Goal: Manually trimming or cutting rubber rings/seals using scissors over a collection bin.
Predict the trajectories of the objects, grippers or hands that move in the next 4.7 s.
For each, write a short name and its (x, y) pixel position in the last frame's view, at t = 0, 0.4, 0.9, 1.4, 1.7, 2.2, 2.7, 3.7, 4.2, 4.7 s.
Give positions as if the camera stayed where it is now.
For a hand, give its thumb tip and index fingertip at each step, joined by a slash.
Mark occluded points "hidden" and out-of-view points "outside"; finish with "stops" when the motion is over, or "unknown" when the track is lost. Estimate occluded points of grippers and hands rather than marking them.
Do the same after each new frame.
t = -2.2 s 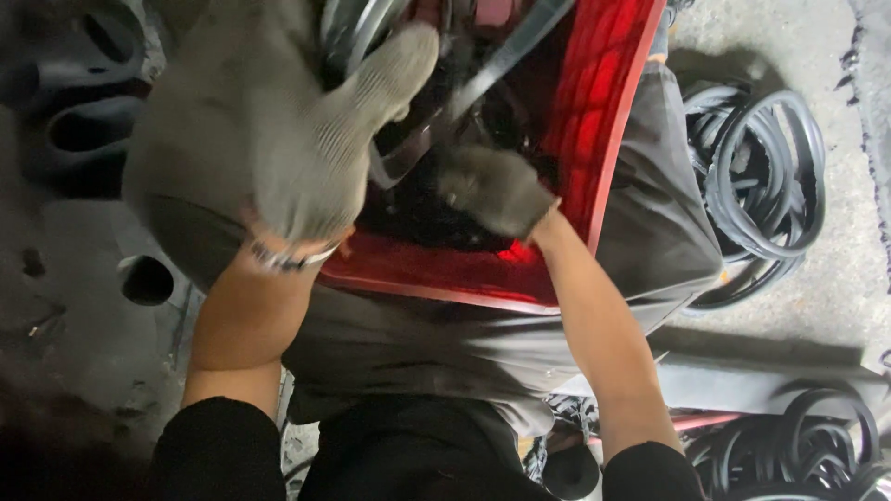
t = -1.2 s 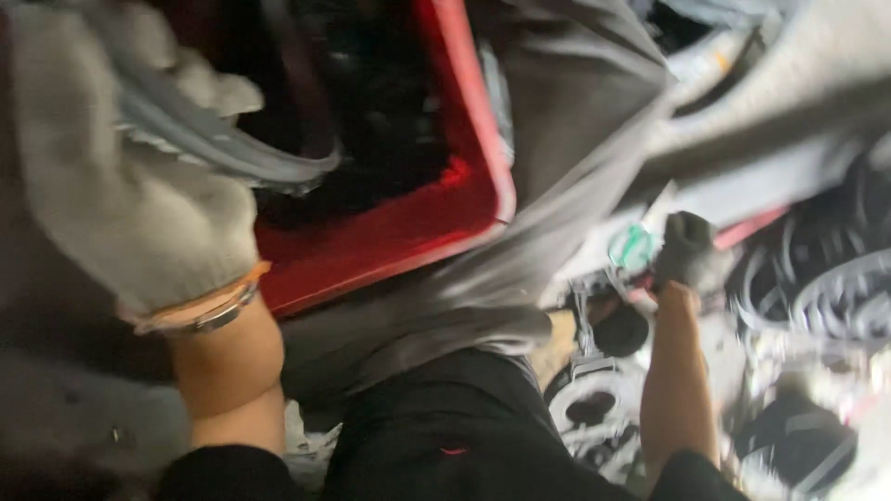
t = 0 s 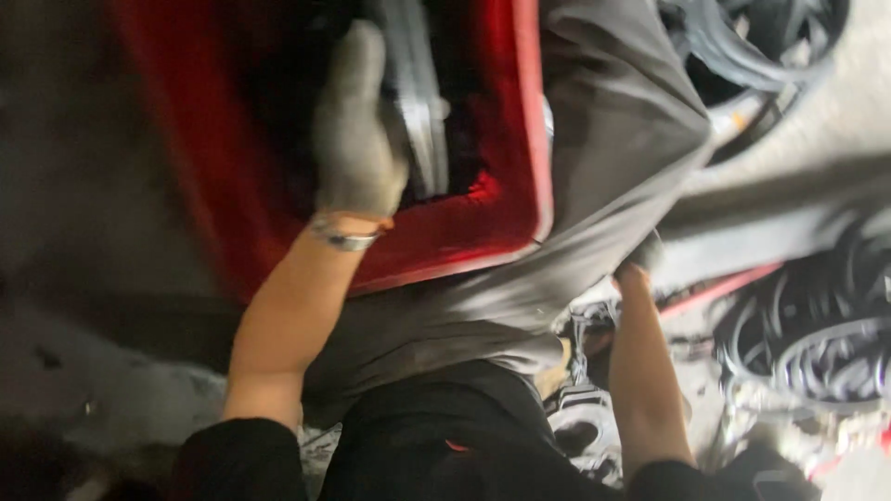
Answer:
black rubber ring: (415, 84) (394, 54) (359, 38) (351, 44) (347, 45) (390, 73) (456, 19) (421, 4) (454, 31) (441, 36)
green-handled scissors: (646, 254) (641, 236) (633, 211) (631, 233) (627, 223) (667, 228) (730, 238) (503, 173) (483, 164) (458, 150)
left hand: (356, 53)/(379, 32) (343, 40)/(394, 27) (312, 38)/(370, 48) (312, 55)/(349, 82) (312, 12)/outside outside outside outside/(475, 38) outside outside
right hand: (635, 268)/(638, 268) (617, 307)/(617, 311) (625, 287)/(618, 294) (607, 228)/(597, 239) (611, 220)/(601, 230) (622, 230)/(614, 239) (727, 226)/(720, 227) (566, 211)/(576, 178) (532, 208)/(554, 184) (509, 198)/(540, 164)

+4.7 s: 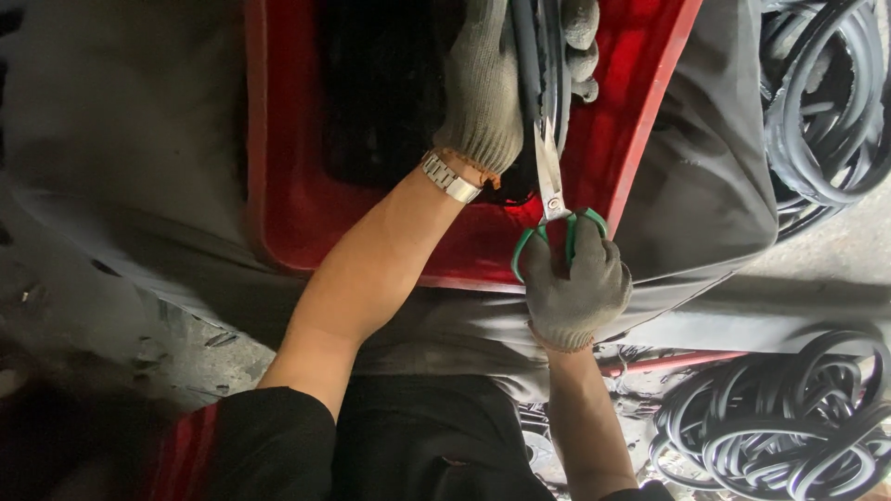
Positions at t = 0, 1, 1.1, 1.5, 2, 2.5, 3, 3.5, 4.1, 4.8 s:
black rubber ring: (540, 58) (562, 58) (561, 56) (559, 58) (555, 64) (550, 64) (554, 65) (565, 62) (553, 64) (561, 60)
green-handled scissors: (554, 209) (570, 183) (571, 182) (573, 195) (584, 204) (582, 199) (573, 199) (561, 202) (571, 200) (564, 186)
left hand: outside/(564, 9) outside/(559, 26) outside/(559, 31) outside/(562, 17) outside outside/(569, 4) outside/(564, 23) (524, 17)/(540, 38) outside/(561, 14) outside/(555, 29)
right hand: (537, 234)/(578, 212) (546, 206)/(583, 204) (548, 207)/(584, 203) (557, 219)/(594, 195) (567, 223)/(599, 204) (564, 229)/(602, 204) (552, 227)/(592, 207) (548, 227)/(588, 208) (552, 226)/(593, 206) (542, 208)/(581, 200)

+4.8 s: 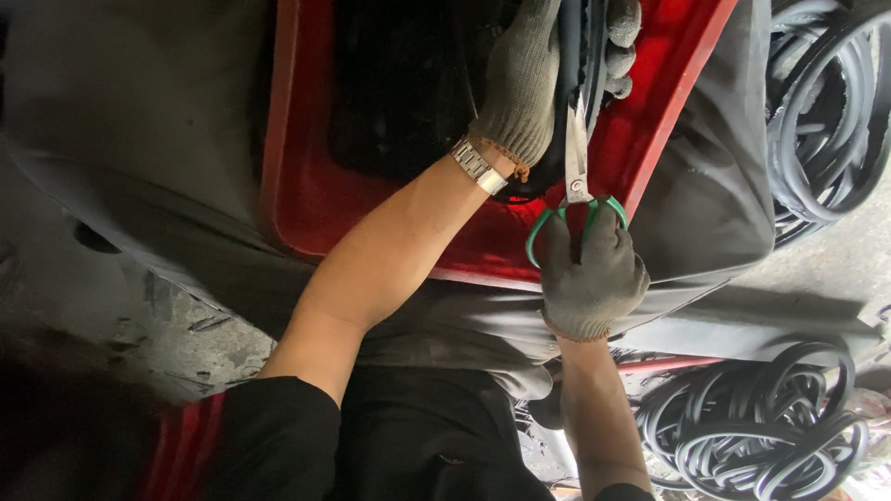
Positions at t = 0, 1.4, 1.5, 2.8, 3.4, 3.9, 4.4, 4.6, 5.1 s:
black rubber ring: (582, 67) (596, 59) (593, 59) (596, 58) (599, 56) (595, 63) (579, 62) (583, 61) (587, 63)
green-handled scissors: (576, 192) (592, 186) (589, 184) (592, 182) (593, 174) (670, 191) (595, 218) (587, 212) (586, 211)
left hand: outside/(577, 35) (561, 3)/(587, 48) (561, 1)/(589, 45) outside/(618, 31) (568, 2)/(610, 41) outside/(617, 19) outside/(572, 26) (545, 2)/(563, 25) outside/(592, 34)
right hand: (553, 213)/(592, 207) (561, 211)/(612, 185) (559, 210)/(611, 185) (566, 204)/(616, 182) (562, 197)/(610, 180) (627, 216)/(632, 198) (587, 246)/(594, 232) (573, 241)/(600, 223) (564, 240)/(601, 214)

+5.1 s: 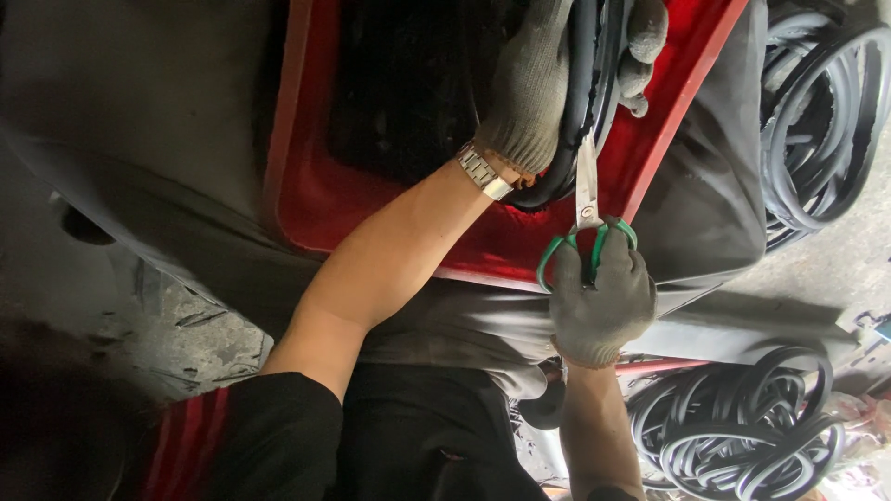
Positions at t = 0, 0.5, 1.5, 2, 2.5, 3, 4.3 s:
black rubber ring: (594, 70) (601, 73) (602, 72) (603, 69) (609, 66) (614, 68) (619, 67)
green-handled scissors: (588, 216) (588, 209) (590, 202) (594, 194) (597, 209) (599, 197) (601, 189)
left hand: outside/(601, 41) (564, 3)/(606, 49) (565, 18)/(613, 45) (571, 26)/(589, 41) (581, 4)/(611, 34) (585, 17)/(615, 53) (594, 11)/(635, 52)
right hand: (566, 244)/(603, 219) (563, 231)/(603, 210) (565, 224)/(604, 207) (565, 216)/(607, 201) (579, 233)/(612, 207) (573, 220)/(611, 199) (572, 215)/(621, 189)

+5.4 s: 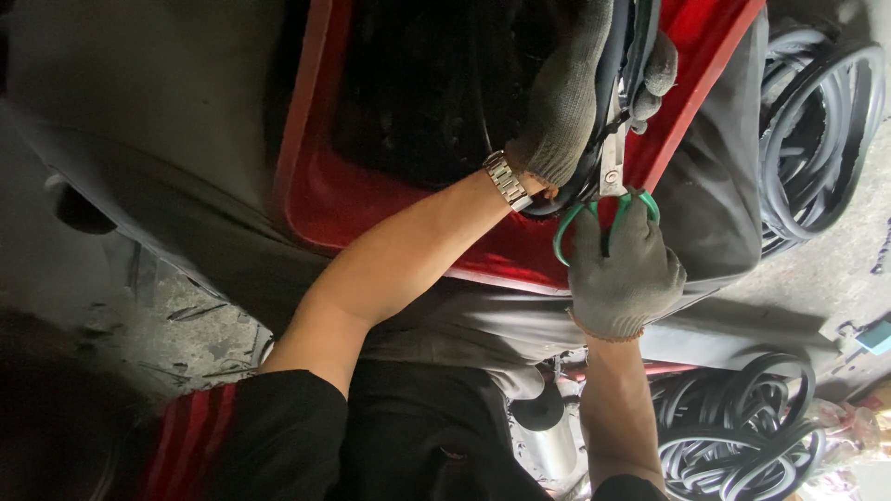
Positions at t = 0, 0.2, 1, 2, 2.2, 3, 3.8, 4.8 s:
black rubber ring: (622, 70) (622, 67) (635, 67) (626, 73) (632, 78) (663, 90) (626, 76) (611, 80)
green-handled scissors: (611, 184) (613, 183) (615, 176) (640, 201) (642, 243) (685, 236) (599, 266) (599, 227)
left hand: (602, 12)/(652, 74) (610, 12)/(650, 75) (612, 19)/(644, 61) (612, 6)/(642, 67) (613, 8)/(650, 61) (627, 22)/(658, 21) (591, 24)/(630, 74) outside/(631, 45)
right hand: (579, 206)/(627, 192) (584, 209)/(630, 197) (573, 200)/(621, 191) (620, 228)/(641, 240) (641, 257)/(662, 263) (675, 255)/(665, 252) (593, 289)/(614, 260) (584, 248)/(619, 234)

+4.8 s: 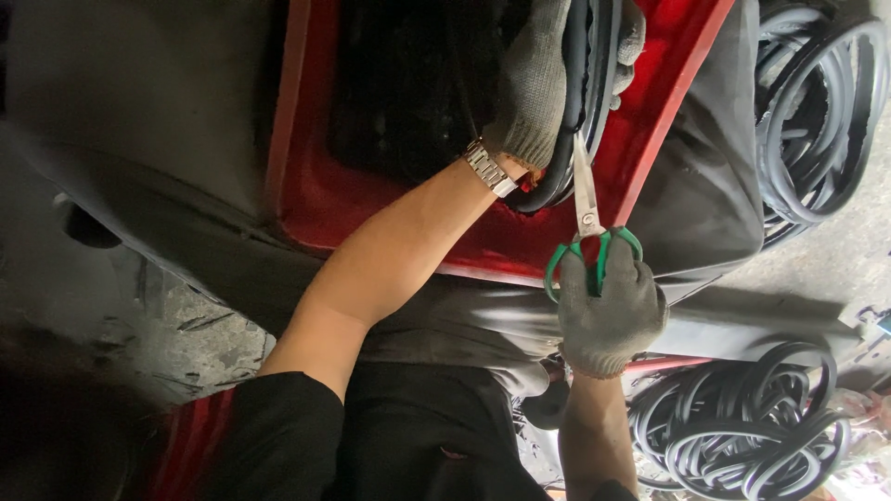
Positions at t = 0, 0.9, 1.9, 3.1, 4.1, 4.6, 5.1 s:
black rubber ring: (592, 77) (595, 76) (599, 76) (602, 70) (607, 66) stops
green-handled scissors: (589, 225) (588, 214) (588, 207) (596, 186) (597, 184) (603, 176) (609, 165)
left hand: outside/(612, 40) (562, 9)/(604, 48) outside/(619, 40) (582, 7)/(626, 57) outside/(629, 47) outside/(622, 58) (583, 7)/(620, 68)
right hand: (574, 247)/(609, 232) (566, 240)/(605, 222) (566, 228)/(607, 209) (570, 214)/(615, 198) (569, 213)/(611, 202) (571, 205)/(615, 204) (579, 196)/(619, 196)

